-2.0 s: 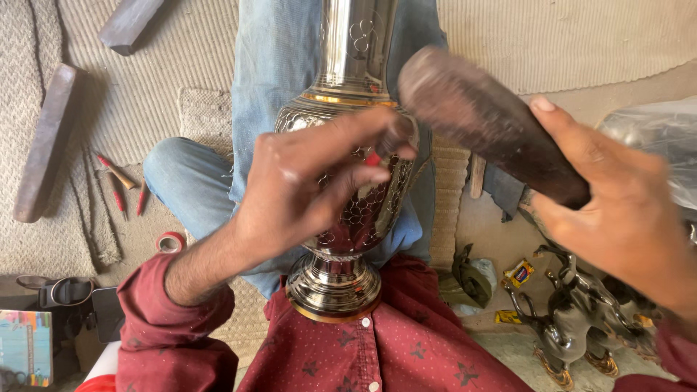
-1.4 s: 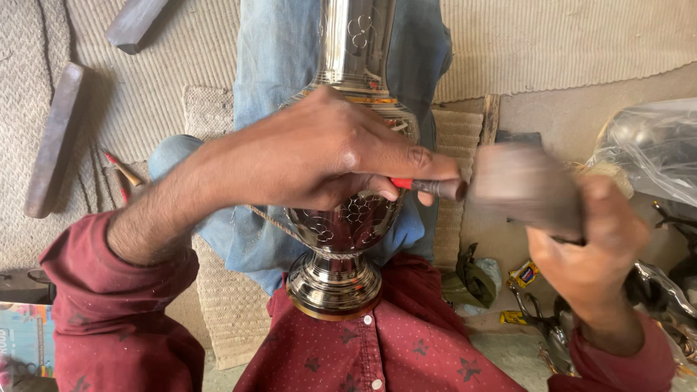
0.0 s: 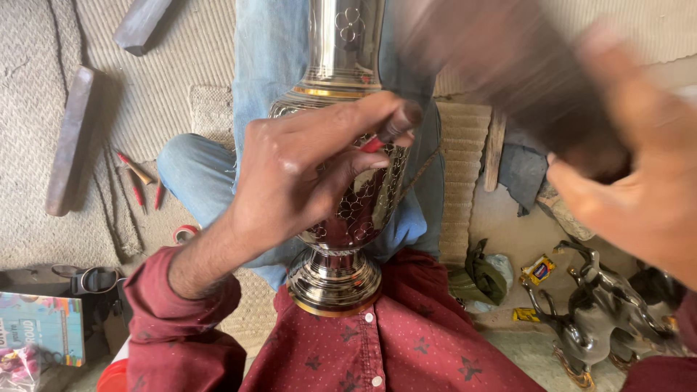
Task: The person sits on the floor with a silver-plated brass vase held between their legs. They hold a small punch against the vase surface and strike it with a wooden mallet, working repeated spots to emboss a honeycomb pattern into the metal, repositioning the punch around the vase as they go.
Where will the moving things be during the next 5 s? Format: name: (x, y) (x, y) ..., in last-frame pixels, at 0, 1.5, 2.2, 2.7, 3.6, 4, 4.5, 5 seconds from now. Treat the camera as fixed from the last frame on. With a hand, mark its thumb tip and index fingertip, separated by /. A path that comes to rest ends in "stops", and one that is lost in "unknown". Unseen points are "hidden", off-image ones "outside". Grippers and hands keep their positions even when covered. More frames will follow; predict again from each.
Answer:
small steel punch with red band: (387, 133) (392, 134) (307, 145) (369, 125) (431, 186) (427, 192) (412, 93) (428, 146)
dark wooden mallet: (521, 82) (627, 110) (463, 59) (531, 73) (526, 202) (580, 246) (521, 277) (546, 185)
left hand: (379, 157)/(398, 97) (378, 155)/(401, 108) (339, 153)/(291, 126) (370, 150)/(366, 100) (400, 199)/(475, 181) (394, 206)/(469, 190) (400, 124)/(428, 65) (410, 167)/(467, 119)
right hand: (562, 160)/(589, 55) (554, 170)/(573, 156) (558, 134)/(531, 35) (556, 154)/(567, 40) (474, 220)/(524, 199) (480, 216)/(524, 212) (389, 245)/(442, 214) (433, 235)/(477, 205)

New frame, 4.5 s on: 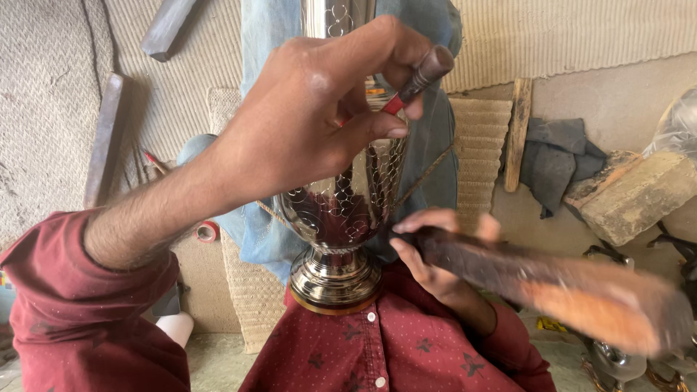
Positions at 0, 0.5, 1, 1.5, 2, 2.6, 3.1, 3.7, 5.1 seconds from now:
small steel punch with red band: (412, 89) (430, 144) (439, 182) (431, 151) (440, 161) (443, 164) (437, 163) (435, 198) (301, 130)
dark wooden mallet: (539, 283) (571, 185) (586, 267) (513, 179) (551, 179) (562, 203) (515, 187) (590, 252) (527, 99)
left hand: (402, 122)/(425, 60) (414, 166)/(469, 115) (404, 200)/(490, 176) (404, 164)/(480, 116) (416, 187)/(487, 146) (404, 182)/(488, 151) (406, 179)/(485, 152) (400, 207)/(478, 200) (337, 137)/(287, 120)
right hand: (400, 245)/(455, 214) (448, 236)/(496, 205) (494, 238)/(593, 245) (506, 217)/(553, 198) (499, 222)/(577, 183) (490, 224)/(591, 215) (489, 225)/(541, 209) (494, 221)/(530, 216) (461, 191)/(492, 153)

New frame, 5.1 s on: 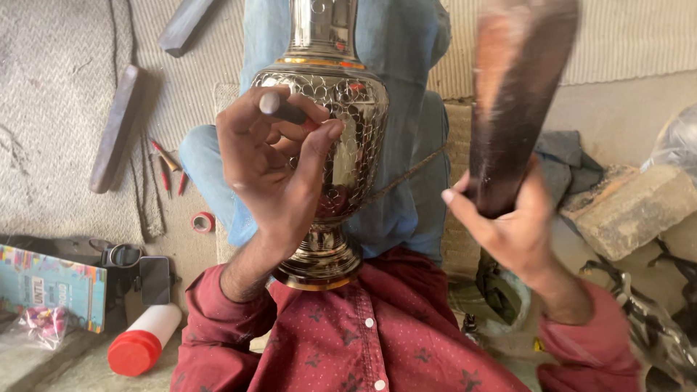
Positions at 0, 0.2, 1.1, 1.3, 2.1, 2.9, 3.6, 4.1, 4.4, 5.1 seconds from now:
small steel punch with red band: (292, 114) (292, 126) (321, 121) (323, 118) (387, 110) (417, 167) (328, 104) (323, 131) (300, 142) (371, 115)
dark wooden mallet: (517, 103) (483, 81) (426, 66) (561, 21) (561, 73) (480, 177) (574, 74) (422, 81) (369, 79) (598, 93)
left hand: (327, 125)/(278, 102) (327, 130)/(269, 117) (339, 131)/(303, 111) (341, 124)/(310, 95) (372, 130)/(396, 82) (393, 185)/(459, 154) (342, 125)/(323, 75) (334, 132)/(305, 107) (327, 150)/(275, 135) (362, 135)/(373, 89)
right hand: (452, 193)/(483, 156) (481, 166)/(528, 93) (563, 82)/(472, 103) (568, 92)/(491, 63) (522, 153)/(600, 78) (469, 214)/(533, 172) (547, 154)/(607, 94) (530, 123)/(493, 45) (532, 129)/(487, 49) (542, 156)/(575, 67)

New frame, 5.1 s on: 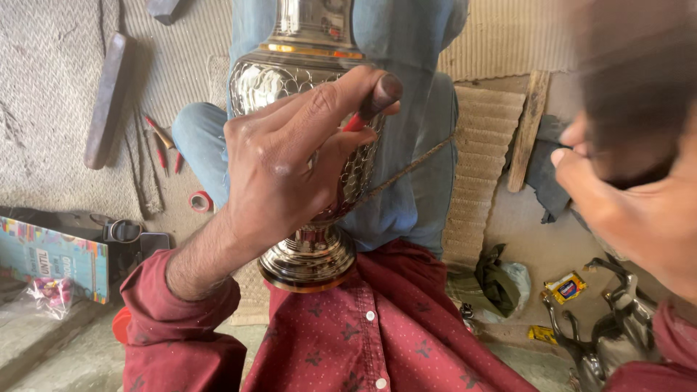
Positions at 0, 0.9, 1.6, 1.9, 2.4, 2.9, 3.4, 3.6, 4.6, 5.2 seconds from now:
small steel punch with red band: (370, 107) (345, 106) (325, 106) (374, 120) (409, 163) (299, 113) (352, 107) (370, 112) (401, 161) (350, 102)
dark wooden mallet: (632, 87) (578, 74) (459, 73) (644, 118) (478, 165) (455, 91) (507, 84) (536, 103) (517, 178) (488, 161)
left hand: (361, 126)/(372, 79) (347, 125)/(342, 77) (346, 125)/(321, 87) (356, 134)/(381, 93) (368, 163)/(448, 149) (331, 129)/(292, 94) (347, 135)/(346, 79) (358, 133)/(369, 84) (374, 178)/(437, 151) (346, 136)/(357, 67)
right hand: (558, 153)/(608, 57) (547, 124)/(591, 33) (546, 137)/(523, 34) (544, 164)/(602, 97) (459, 209)/(530, 171) (544, 159)/(564, 99) (565, 161)/(558, 53) (542, 170)/(594, 70) (447, 222)/(501, 186) (471, 197)/(543, 171)

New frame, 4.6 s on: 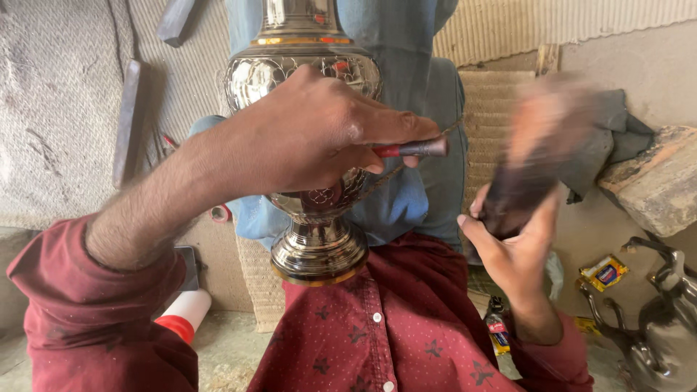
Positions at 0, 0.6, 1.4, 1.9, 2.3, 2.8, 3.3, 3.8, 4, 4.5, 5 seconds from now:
small steel punch with red band: (405, 149) (347, 94) (304, 124) (308, 130) (366, 110) (405, 149) (402, 187) (370, 112) (372, 119) (327, 118) (317, 127)
dark wooden mallet: (534, 158) (501, 143) (433, 72) (440, 69) (490, 99) (582, 146) (474, 194) (627, 140) (497, 100) (614, 61) (465, 79)
left hand: (380, 169)/(441, 134) (347, 129)/(350, 57) (326, 130)/(286, 91) (333, 134)/(288, 107) (354, 134)/(365, 78) (383, 173)/(437, 126) (378, 193)/(448, 177) (355, 140)/(371, 85) (353, 138)/(382, 78) (330, 135)/(316, 94) (335, 135)/(297, 99)
right hand: (464, 212)/(518, 168) (488, 183)/(560, 146) (528, 114)/(502, 26) (570, 113)/(517, 65) (555, 164)/(577, 63) (484, 202)/(544, 151) (463, 217)/(519, 192) (542, 177)/(644, 121) (543, 162)/(606, 109) (571, 125)/(566, 54) (467, 78)/outside

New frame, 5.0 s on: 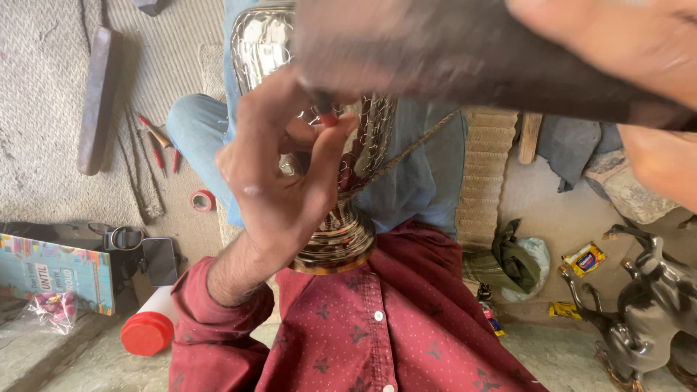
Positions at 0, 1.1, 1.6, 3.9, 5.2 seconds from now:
small steel punch with red band: (323, 106) (427, 164) (427, 190) (342, 97) (423, 184)
dark wooden mallet: (479, 60) (577, 181) (506, 198) hidden (501, 200)
left hand: (341, 115)/(305, 72) (400, 183)/(467, 150) (393, 192)/(473, 187) (348, 115)/(326, 73) (386, 188)/(473, 181)
right hand: (480, 59)/outside (473, 207)/(546, 177) (476, 216)/(543, 198) unknown

